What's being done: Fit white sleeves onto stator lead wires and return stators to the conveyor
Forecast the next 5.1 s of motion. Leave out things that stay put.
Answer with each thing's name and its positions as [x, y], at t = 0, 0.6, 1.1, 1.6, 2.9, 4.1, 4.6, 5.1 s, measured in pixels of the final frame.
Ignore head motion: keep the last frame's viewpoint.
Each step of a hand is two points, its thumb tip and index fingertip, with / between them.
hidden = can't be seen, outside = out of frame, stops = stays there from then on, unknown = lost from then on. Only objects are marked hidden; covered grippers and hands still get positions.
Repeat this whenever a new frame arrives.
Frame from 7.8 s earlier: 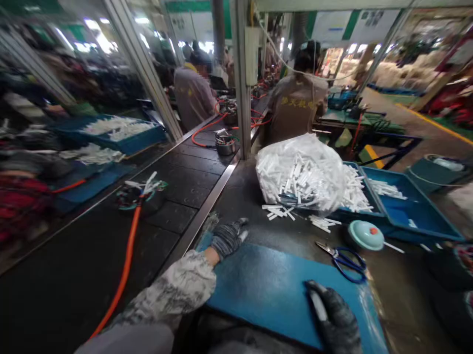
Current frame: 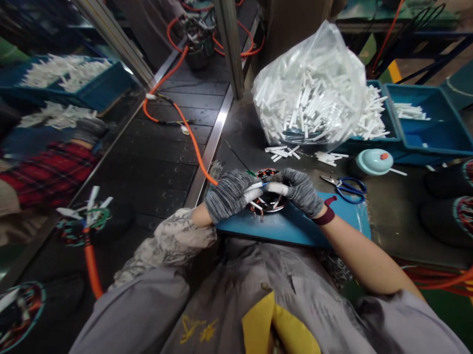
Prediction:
wound stator with orange cable: [266, 192] [270, 192] [273, 191] [271, 187] [271, 186] [275, 185] stops
left hand: [259, 190]/[260, 181] [268, 188]/[259, 185] [280, 194]/[276, 181] [275, 205]/[271, 181] [282, 202]/[273, 180] [269, 204]/[276, 197] [273, 206]/[279, 197] [277, 206]/[281, 197]
right hand: [265, 186]/[266, 183] [269, 190]/[266, 184] [292, 194]/[290, 186] [290, 196]/[292, 191] [286, 227]/[283, 225] [297, 211]/[288, 205] [297, 214]/[294, 210] [284, 226]/[280, 226]

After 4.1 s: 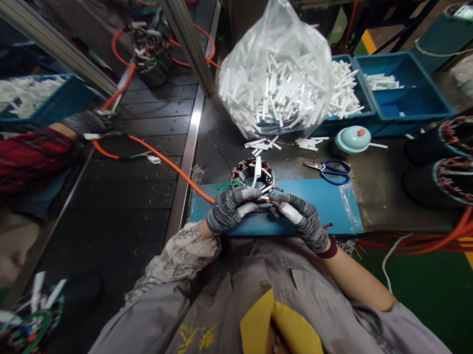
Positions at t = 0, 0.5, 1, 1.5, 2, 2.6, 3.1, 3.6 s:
left hand: [253, 201]/[260, 192] [257, 202]/[262, 193] [261, 203]/[264, 192] [262, 205]/[264, 196] [256, 204]/[258, 193] stops
right hand: [280, 205]/[271, 200] [282, 207]/[278, 203] [272, 221]/[268, 221] [279, 201]/[275, 197] [278, 191]/[273, 207] [281, 206]/[282, 200] [269, 220]/[268, 223] [274, 209]/[274, 211]

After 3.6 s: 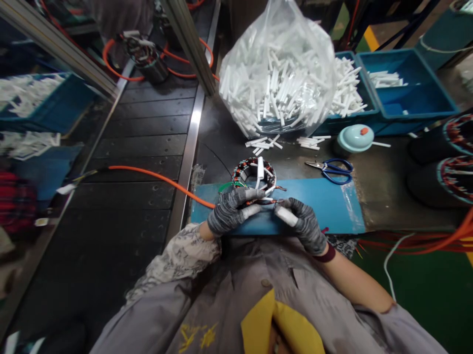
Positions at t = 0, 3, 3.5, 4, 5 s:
wound stator with orange cable: [254, 182] [391, 157] stops
left hand: [259, 205]/[264, 194] [194, 206]/[203, 194] [225, 199]/[237, 189] [234, 191]/[240, 184] [238, 190]/[243, 186]
right hand: [275, 210]/[276, 211] [314, 197]/[304, 182] unknown

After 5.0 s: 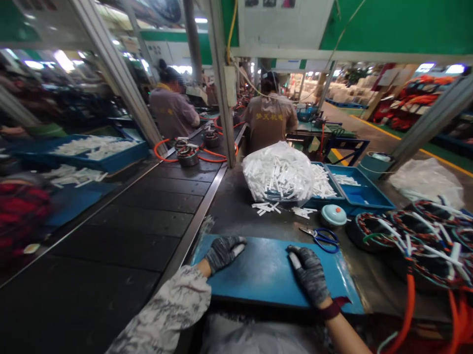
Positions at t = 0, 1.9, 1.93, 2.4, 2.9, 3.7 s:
wound stator with orange cable: [188, 154] hidden hidden hidden [196, 189] [252, 247]

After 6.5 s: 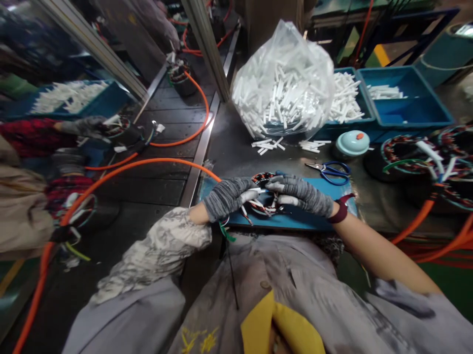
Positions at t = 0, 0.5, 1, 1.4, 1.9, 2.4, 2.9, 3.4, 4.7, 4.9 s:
left hand: [254, 190]/[257, 189] [257, 188]/[259, 190] [262, 192]/[260, 187] [274, 183]/[264, 182] [272, 193]/[269, 187] [280, 191]/[267, 186] [284, 196]/[279, 188] [252, 207]/[256, 188] [253, 212]/[262, 202] [253, 212]/[262, 203]
right hand: [281, 200]/[264, 186] [260, 188]/[265, 196] [260, 193]/[259, 192] [284, 189]/[282, 184] [274, 192]/[271, 183] [281, 189]/[272, 182] [285, 188]/[279, 185] [278, 198]/[279, 181] [303, 189]/[299, 186] [299, 194]/[293, 187]

